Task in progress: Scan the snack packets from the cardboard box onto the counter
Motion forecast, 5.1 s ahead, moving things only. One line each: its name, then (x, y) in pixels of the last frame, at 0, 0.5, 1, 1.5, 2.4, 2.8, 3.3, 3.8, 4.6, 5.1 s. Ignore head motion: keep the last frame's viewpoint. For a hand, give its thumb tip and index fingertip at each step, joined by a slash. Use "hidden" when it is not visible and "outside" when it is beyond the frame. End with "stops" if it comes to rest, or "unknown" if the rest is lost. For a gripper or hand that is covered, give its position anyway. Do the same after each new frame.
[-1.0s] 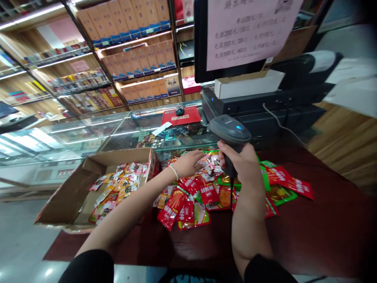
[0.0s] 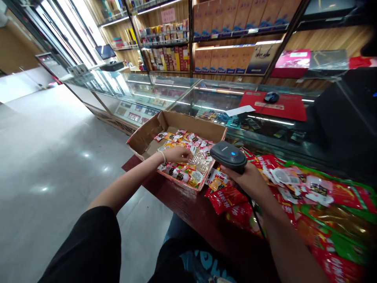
black handheld barcode scanner: (229, 156) (234, 156) (247, 155) (235, 158) outside outside (298, 147) (255, 144) (262, 146) (264, 147)
small yellow snack packet: hidden hidden (201, 129) (200, 128) (336, 192) (317, 188) stops
small pink and white snack packet: hidden hidden hidden hidden hidden hidden hidden (211, 147) (210, 127) (208, 125)
left hand: (189, 163)/(191, 161) (199, 170)/(198, 167) (197, 123)/(195, 127) (197, 125)/(194, 126) (323, 192)/(329, 187) (300, 166)/(307, 160) (205, 131)/(205, 129) (210, 156)/(210, 147) (218, 138)/(213, 117) (211, 118)/(215, 119)
right hand: (220, 167)/(224, 168) (225, 166)/(228, 167) (237, 166)/(238, 159) (230, 170)/(230, 160) outside outside (275, 158)/(277, 167) (241, 154)/(245, 161) (248, 157)/(249, 160) (250, 158)/(250, 161)

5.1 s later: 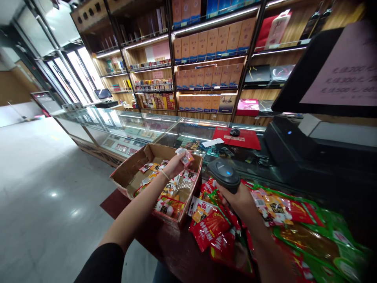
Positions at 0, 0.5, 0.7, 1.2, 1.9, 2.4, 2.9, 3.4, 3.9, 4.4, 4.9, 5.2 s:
black handheld barcode scanner: (224, 174) (213, 179) (213, 179) (276, 169) (313, 174) (246, 172) (215, 177) (212, 179) (216, 180) (223, 177) (223, 181) (219, 184)
small pink and white snack packet: (186, 157) (185, 156) (185, 156) (212, 169) (251, 189) hidden hidden hidden hidden hidden hidden hidden
small yellow snack packet: hidden hidden hidden hidden hidden hidden hidden (172, 181) (175, 171) (176, 161) (192, 158) (192, 160)
left hand: (187, 151)/(191, 152) (182, 152)/(187, 152) (183, 152)/(188, 150) (214, 171)/(214, 171) (237, 178)/(246, 177) (182, 163)/(182, 162) (170, 187)/(174, 181) (169, 191)/(174, 182) (176, 169)/(171, 171) (178, 147)/(183, 151) (186, 145)/(189, 139) (183, 144)/(191, 138)
right hand: (216, 184)/(218, 187) (208, 188)/(211, 178) (208, 190)/(210, 181) (262, 176)/(265, 179) (294, 179)/(294, 187) (234, 180)/(238, 186) (208, 188)/(213, 191) (205, 189)/(207, 189) (208, 189)/(210, 188) (214, 187)/(216, 186) (217, 192)/(215, 186) (214, 196)/(213, 190)

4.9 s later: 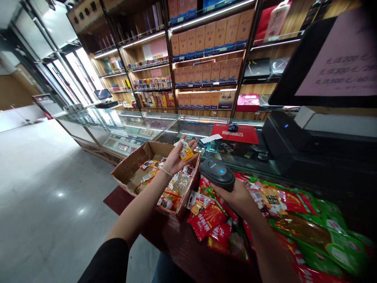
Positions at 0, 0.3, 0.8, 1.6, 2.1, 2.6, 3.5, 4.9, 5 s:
black handheld barcode scanner: (217, 174) (214, 176) (272, 165) (262, 166) (215, 170) (215, 169) (222, 170) (261, 206) (284, 217)
small yellow snack packet: (186, 152) (186, 153) (230, 177) (229, 189) stops
large white snack packet with red lettering: hidden hidden hidden hidden hidden hidden (171, 145) (201, 159) (204, 160)
left hand: (182, 141)/(186, 135) (179, 140)/(187, 134) (230, 174)/(230, 170) (201, 160)/(204, 157) (169, 173)/(172, 168) (169, 180)/(171, 173) (166, 139)/(169, 142) unknown
right hand: (211, 184)/(211, 179) (208, 187)/(208, 182) (258, 175)/(260, 181) (247, 174)/(251, 183) (206, 180)/(212, 186) (207, 179)/(213, 185) (211, 183)/(219, 189) (241, 218)/(242, 208) unknown

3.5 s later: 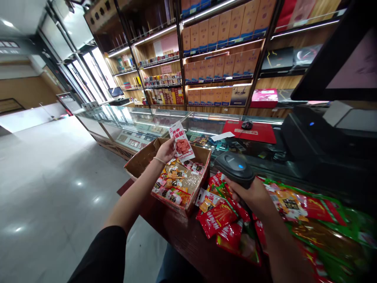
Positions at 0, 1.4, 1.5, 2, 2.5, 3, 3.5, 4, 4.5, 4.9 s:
black handheld barcode scanner: (235, 169) (280, 209) (308, 223) outside outside (309, 198) (252, 182) (220, 173) (229, 171) (232, 172)
large white snack packet with red lettering: (181, 141) (212, 155) (215, 156) (311, 218) (338, 258) stops
right hand: (223, 182)/(231, 188) (257, 220)/(258, 210) unknown

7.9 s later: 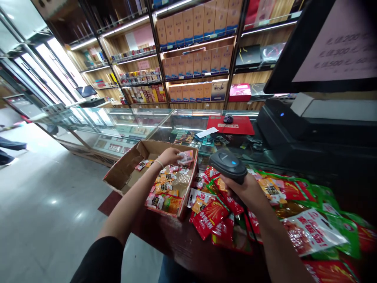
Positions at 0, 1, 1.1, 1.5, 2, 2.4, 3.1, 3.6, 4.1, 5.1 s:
black handheld barcode scanner: (229, 166) (233, 163) (241, 162) (246, 163) (238, 163) (225, 165) (232, 163) (235, 166) (300, 162) (232, 165)
small pink and white snack packet: (186, 157) (195, 153) (202, 164) (203, 181) (201, 202) stops
small pink and white snack packet: hidden hidden hidden hidden (185, 168) (186, 167) (191, 147) (196, 146) (230, 171) hidden
left hand: (183, 158)/(182, 160) (193, 156)/(191, 158) (198, 164)/(196, 165) (205, 185)/(201, 183) (185, 162)/(186, 161) (187, 177)/(188, 164) (184, 145)/(183, 149) (191, 145)/(190, 147) (226, 172)/(225, 175) (171, 157)/(172, 156)
right hand: (220, 174)/(224, 181) (226, 173)/(228, 167) (232, 171)/(235, 168) (235, 171)/(240, 173) (227, 172)/(235, 180) (216, 174)/(222, 177) (223, 173)/(229, 178) (225, 176)/(233, 183) (284, 170)/(283, 176) (221, 176)/(228, 184)

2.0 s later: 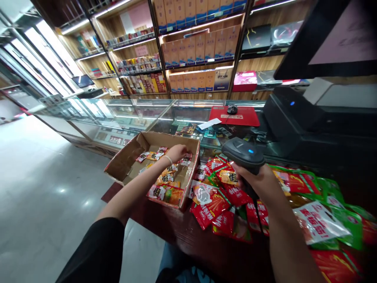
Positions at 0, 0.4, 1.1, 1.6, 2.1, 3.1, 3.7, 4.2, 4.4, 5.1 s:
black handheld barcode scanner: (243, 155) (229, 157) (237, 155) (241, 158) (314, 154) (237, 157) (221, 157) (226, 157) (231, 157) (220, 163)
small pink and white snack packet: (186, 160) (188, 159) (193, 138) (199, 137) (234, 163) hidden hidden hidden hidden hidden
small pink and white snack packet: hidden hidden hidden hidden (175, 157) (175, 157) (176, 156) (174, 152) (182, 147) (189, 141)
left hand: (186, 154)/(187, 152) (188, 169)/(189, 156) (186, 136)/(185, 140) (193, 137)/(192, 138) (230, 165)/(228, 167) (172, 149)/(173, 148) (175, 164)/(174, 153) (171, 149)/(173, 149) (178, 145)/(179, 143) (180, 140)/(183, 136)
right hand: (232, 165)/(239, 173) (220, 167)/(225, 169) (227, 165)/(233, 171) (230, 169)/(238, 176) (295, 162)/(293, 169) (225, 168)/(232, 177) (213, 169)/(218, 174) (216, 169)/(225, 176) (220, 167)/(228, 177) (213, 174)/(215, 172)

